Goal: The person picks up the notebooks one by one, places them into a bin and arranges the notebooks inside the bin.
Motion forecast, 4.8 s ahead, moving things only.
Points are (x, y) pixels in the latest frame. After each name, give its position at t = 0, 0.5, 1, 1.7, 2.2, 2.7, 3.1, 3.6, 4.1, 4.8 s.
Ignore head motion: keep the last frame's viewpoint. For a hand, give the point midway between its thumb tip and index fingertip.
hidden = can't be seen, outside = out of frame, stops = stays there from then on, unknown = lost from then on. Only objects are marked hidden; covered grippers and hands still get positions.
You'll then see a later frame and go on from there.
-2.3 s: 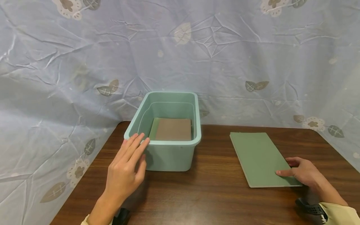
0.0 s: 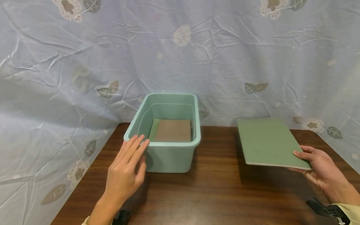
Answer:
green notebook: (269, 141) hidden hidden (255, 103) (229, 99) (206, 97) (196, 97) (181, 99) (172, 101) (167, 116)

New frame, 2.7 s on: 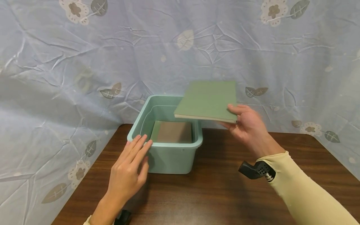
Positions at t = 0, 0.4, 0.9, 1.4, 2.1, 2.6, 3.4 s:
green notebook: (209, 99) (198, 99) (185, 101) (175, 103) (170, 117) (171, 131) (171, 131)
right hand: (219, 102) (208, 103) (194, 102) (184, 104) (186, 100) (189, 94) (201, 104)

